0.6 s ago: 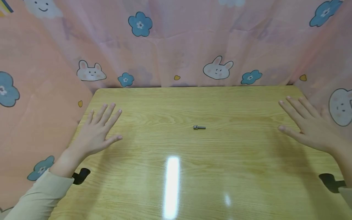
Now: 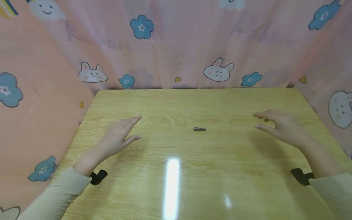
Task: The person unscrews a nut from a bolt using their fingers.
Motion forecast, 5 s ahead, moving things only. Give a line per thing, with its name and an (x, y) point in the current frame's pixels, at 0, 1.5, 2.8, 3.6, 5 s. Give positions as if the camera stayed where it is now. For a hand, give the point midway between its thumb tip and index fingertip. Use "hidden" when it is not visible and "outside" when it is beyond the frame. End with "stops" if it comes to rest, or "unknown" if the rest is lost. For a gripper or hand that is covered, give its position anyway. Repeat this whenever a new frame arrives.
left hand: (147, 127) (192, 127) (202, 130) (203, 127) (201, 126)
right hand: (258, 121) (208, 127) (202, 130) (204, 124) (201, 122)

